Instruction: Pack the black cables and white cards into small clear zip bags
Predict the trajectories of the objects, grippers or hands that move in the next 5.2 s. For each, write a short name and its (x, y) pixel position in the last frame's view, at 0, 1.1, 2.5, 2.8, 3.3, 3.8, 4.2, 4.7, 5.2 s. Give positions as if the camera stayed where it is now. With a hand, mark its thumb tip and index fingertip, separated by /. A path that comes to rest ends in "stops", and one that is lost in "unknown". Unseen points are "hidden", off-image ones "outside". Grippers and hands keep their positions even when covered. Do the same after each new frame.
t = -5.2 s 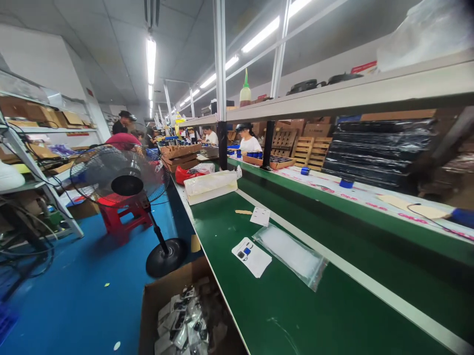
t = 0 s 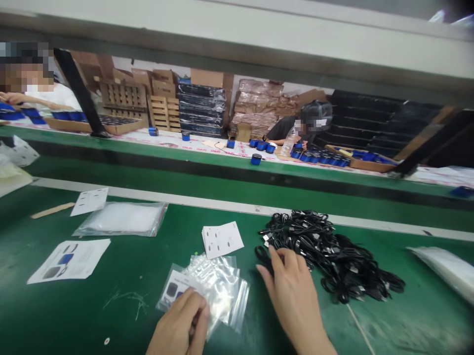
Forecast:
small clear zip bag: hidden (192, 289) (201, 286) (204, 286) (209, 286) (208, 330) (204, 333) (208, 347) (205, 347)
white printed card: hidden (184, 281) (193, 274) (199, 273) (204, 274) (192, 324) (191, 340) outside outside
coiled black cable: (264, 259) (207, 313) (206, 299) (211, 293) (216, 287) (207, 319) (208, 323) (212, 330) (213, 340)
right hand: (260, 264)/(260, 257) (226, 341)/(206, 318) (217, 317)/(214, 302) (224, 319)/(214, 320) (236, 330)/(218, 323) (228, 319)/(224, 325) (235, 329)/(230, 323) (234, 321)/(237, 330) (234, 334)/(226, 340)

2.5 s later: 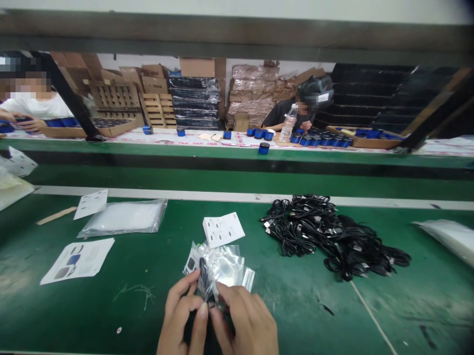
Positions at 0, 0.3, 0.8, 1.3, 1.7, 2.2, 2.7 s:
small clear zip bag: (202, 274) (204, 274) (209, 274) (209, 314) (207, 318) (211, 329) (208, 330)
white printed card: (193, 264) (198, 263) (203, 263) (194, 310) (195, 324) (200, 340) (194, 338)
coiled black cable: (207, 286) (211, 280) (216, 274) (209, 304) (210, 308) (215, 314) (215, 323)
left hand: (203, 303)/(209, 313) (204, 292)/(209, 300) (210, 299)/(216, 310) (214, 310)/(207, 277) (199, 301)/(196, 282) (201, 310)/(193, 274) (195, 312)/(191, 280)
right hand: (218, 302)/(216, 288) (224, 304)/(215, 305) (235, 313)/(220, 307) (228, 304)/(225, 309) (236, 312)/(230, 307) (235, 305)/(238, 312) (233, 317)/(227, 322)

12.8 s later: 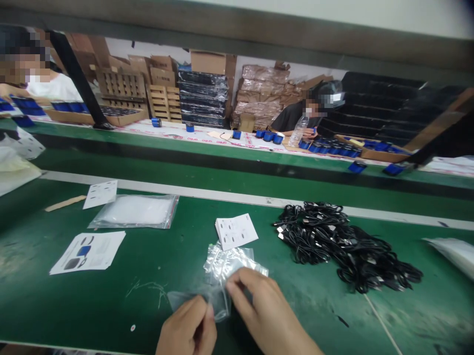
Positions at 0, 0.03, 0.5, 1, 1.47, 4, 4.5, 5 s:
small clear zip bag: (199, 302) (199, 301) (207, 298) (201, 288) (196, 277) hidden hidden (220, 283)
white printed card: (236, 231) (236, 231) (224, 227) (238, 224) (211, 321) hidden hidden (221, 280)
coiled black cable: hidden hidden hidden hidden hidden (360, 274) (332, 268) (311, 264)
right hand: (234, 279)/(229, 290) (232, 271)/(229, 271) (214, 236)/(227, 220) (244, 221)/(243, 235) (222, 326)/(218, 336) (385, 279)/(354, 258) (334, 274)/(329, 274) (319, 261)/(310, 258)

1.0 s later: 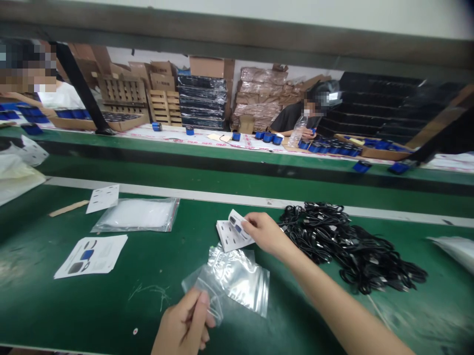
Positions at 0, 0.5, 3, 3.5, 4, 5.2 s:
small clear zip bag: (203, 291) (197, 280) hidden hidden (222, 286) (229, 280)
white printed card: (239, 226) (212, 324) hidden hidden (223, 282) (224, 270)
coiled black cable: hidden hidden (364, 276) (335, 270) (313, 266) (251, 315)
left hand: (208, 291)/(209, 321) (193, 278)/(196, 297) unknown
right hand: (245, 223)/(244, 237) (224, 329)/(220, 340) (390, 281)/(357, 260) (336, 276)/(331, 277) (321, 263)/(312, 260) (263, 346)/(234, 313)

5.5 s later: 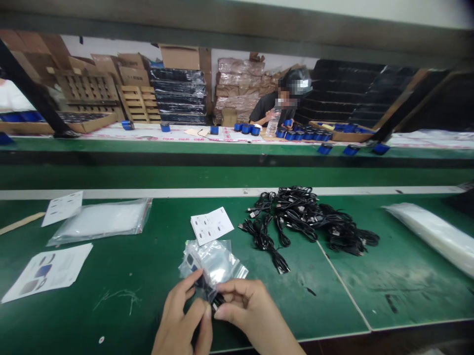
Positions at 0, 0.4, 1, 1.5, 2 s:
small clear zip bag: (200, 273) (198, 287) (203, 340) (198, 329) (201, 333)
white printed card: (194, 262) (190, 276) (190, 306) (189, 343) (191, 344)
coiled black cable: (210, 291) (200, 288) (198, 340) (199, 339) (202, 338)
left hand: (200, 307)/(208, 315) (202, 318)/(209, 333) (209, 350)/(209, 301) (201, 307)/(193, 331) (197, 301)/(197, 319)
right hand: (212, 314)/(209, 299) (219, 297)/(213, 276) (211, 328)/(207, 325) (212, 328)/(211, 305) (225, 304)/(229, 316)

